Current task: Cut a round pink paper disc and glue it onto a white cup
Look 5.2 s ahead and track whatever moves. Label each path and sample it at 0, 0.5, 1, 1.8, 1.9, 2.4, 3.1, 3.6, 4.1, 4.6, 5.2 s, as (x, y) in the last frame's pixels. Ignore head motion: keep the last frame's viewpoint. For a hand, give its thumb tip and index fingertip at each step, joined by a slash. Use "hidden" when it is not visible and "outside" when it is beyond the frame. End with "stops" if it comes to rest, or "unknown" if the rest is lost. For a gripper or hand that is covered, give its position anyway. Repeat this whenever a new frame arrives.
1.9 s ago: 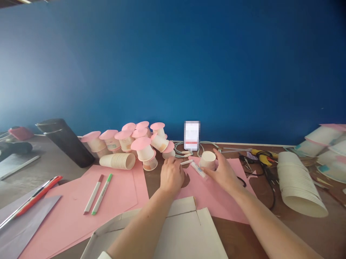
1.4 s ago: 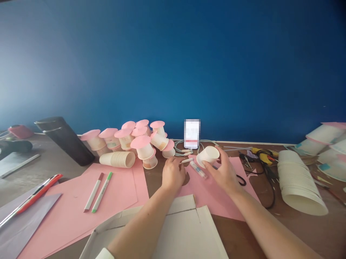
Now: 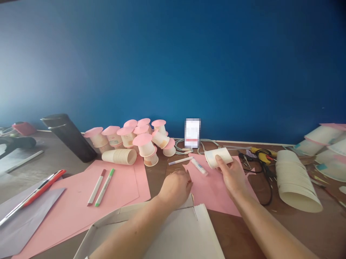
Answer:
white paper cup: (218, 158) (215, 161) (215, 161) (202, 170) (201, 171) (204, 170) (196, 184) (194, 185) (192, 187) (195, 190) (195, 190)
left hand: (188, 182)/(189, 187) (195, 198)/(192, 203) (178, 163)/(180, 165) (176, 170)/(178, 156) (177, 171)/(179, 158) (198, 209)/(193, 218) (212, 231)/(214, 230) (216, 233)/(216, 231) (220, 229)/(219, 233) (177, 159)/(179, 161) (175, 161)/(175, 161)
right hand: (216, 156)/(216, 157) (213, 159)/(213, 160) (213, 160)/(215, 160) (201, 174)/(207, 161) (200, 174)/(205, 162) (201, 175)/(207, 160) (197, 190)/(201, 175) (196, 191)/(200, 175) (193, 194)/(197, 177) (208, 183)/(211, 165) (218, 174)/(216, 166)

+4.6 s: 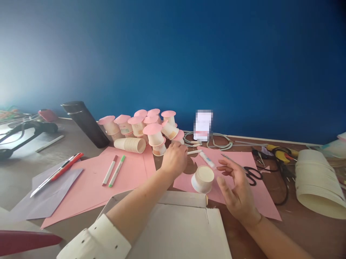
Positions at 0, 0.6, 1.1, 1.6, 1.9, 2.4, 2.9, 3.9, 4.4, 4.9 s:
white marker with lavender end: (192, 153) (193, 149) (242, 170) (269, 159) (257, 163) (253, 168) (246, 172) (245, 179) (227, 190) (226, 195)
lavender marker cap: hidden hidden (215, 171) (194, 156) (184, 156) (186, 149) stops
left hand: (185, 151)/(187, 152) (183, 152)/(184, 152) (216, 173)/(217, 168) (196, 159)/(197, 156) (183, 156)/(183, 154) (213, 185)/(213, 162) (182, 156)/(182, 150) (203, 177)/(211, 170) stops
right hand: (218, 176)/(223, 158) (229, 168)/(228, 160) (230, 167)/(221, 166) (260, 154)/(251, 157) (252, 156)/(243, 158) (244, 162)/(235, 165) (235, 167)/(228, 172) (232, 175)/(231, 179) (215, 190)/(217, 195) (214, 195)/(214, 197)

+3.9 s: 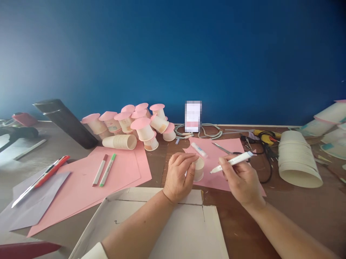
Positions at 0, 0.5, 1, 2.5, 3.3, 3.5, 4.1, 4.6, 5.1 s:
white marker with lavender end: (232, 162) (217, 175) (216, 180) (219, 169) (217, 159) (216, 158) (214, 153) stops
right hand: (220, 160)/(220, 164) (205, 176)/(208, 181) (205, 181)/(205, 183) (209, 169)/(213, 177) (210, 158)/(216, 169) (209, 157)/(215, 167) (208, 154)/(212, 162) stops

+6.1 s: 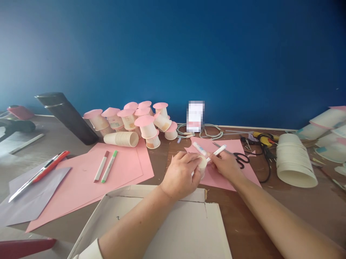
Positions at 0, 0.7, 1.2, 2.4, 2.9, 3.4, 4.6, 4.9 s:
white marker with lavender end: (216, 153) (217, 153) (214, 150) (200, 143) (196, 143) (190, 144) (181, 146) (184, 144)
left hand: (197, 168)/(205, 162) (189, 174)/(205, 162) (185, 171)/(205, 163) (185, 172)/(204, 163) (186, 171)/(204, 162) stops
right hand: (209, 153)/(211, 162) (210, 153)/(210, 162) (205, 151)/(208, 160) (190, 149)/(191, 145) (186, 150)/(187, 145) (184, 155)/(189, 152) (184, 162)/(189, 160) (181, 156)/(186, 156)

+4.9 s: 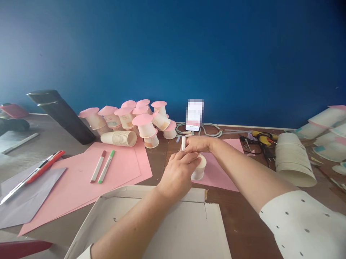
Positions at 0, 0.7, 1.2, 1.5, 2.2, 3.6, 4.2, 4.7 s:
white paper cup: (198, 168) (199, 168) (200, 166) (199, 164) (199, 165) (198, 168) (198, 167) (191, 157)
white marker with lavender end: (183, 144) (221, 192) (204, 188) (201, 186) (202, 185) (218, 186) (239, 170) (240, 170)
left hand: (186, 169)/(203, 162) (189, 170)/(205, 162) (192, 173)/(204, 161) (190, 172)/(204, 162) (193, 172)/(204, 163) (185, 172)/(204, 162) (184, 171)/(204, 161) (176, 157)/(189, 143)
right hand: (180, 155)/(185, 155) (211, 191)/(205, 186) (199, 187)/(191, 178) (197, 184)/(190, 177) (198, 183)/(190, 177) (213, 185)/(207, 182) (230, 167)/(223, 160) (230, 167)/(225, 162)

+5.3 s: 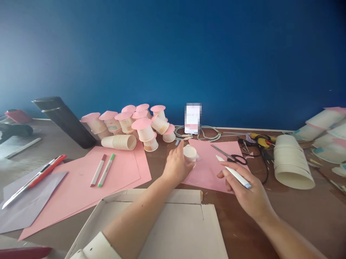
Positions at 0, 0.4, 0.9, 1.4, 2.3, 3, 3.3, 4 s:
white paper cup: (189, 156) (183, 133) (179, 143) (180, 146) (178, 148) (177, 148) (179, 146) (184, 146)
white marker with lavender end: (234, 173) (238, 153) (212, 148) (203, 152) (233, 144) (246, 145) (247, 145) (241, 147)
small glue tube: (197, 156) (197, 156) (197, 156) (191, 151) (217, 138) (230, 139) (231, 139) (226, 141)
left hand: (192, 161)/(183, 139) (185, 131)/(172, 124) (182, 146)/(175, 131) (184, 149)/(175, 132) (124, 149)/(124, 152) (177, 154)/(172, 146) (181, 149)/(174, 140) (186, 149)/(180, 141)
right hand: (225, 170)/(220, 164) (231, 152)/(227, 139) (203, 151)/(204, 143) (196, 156)/(197, 148) (221, 144)/(226, 138) (235, 144)/(239, 139) (236, 144)/(239, 140) (231, 146)/(234, 142)

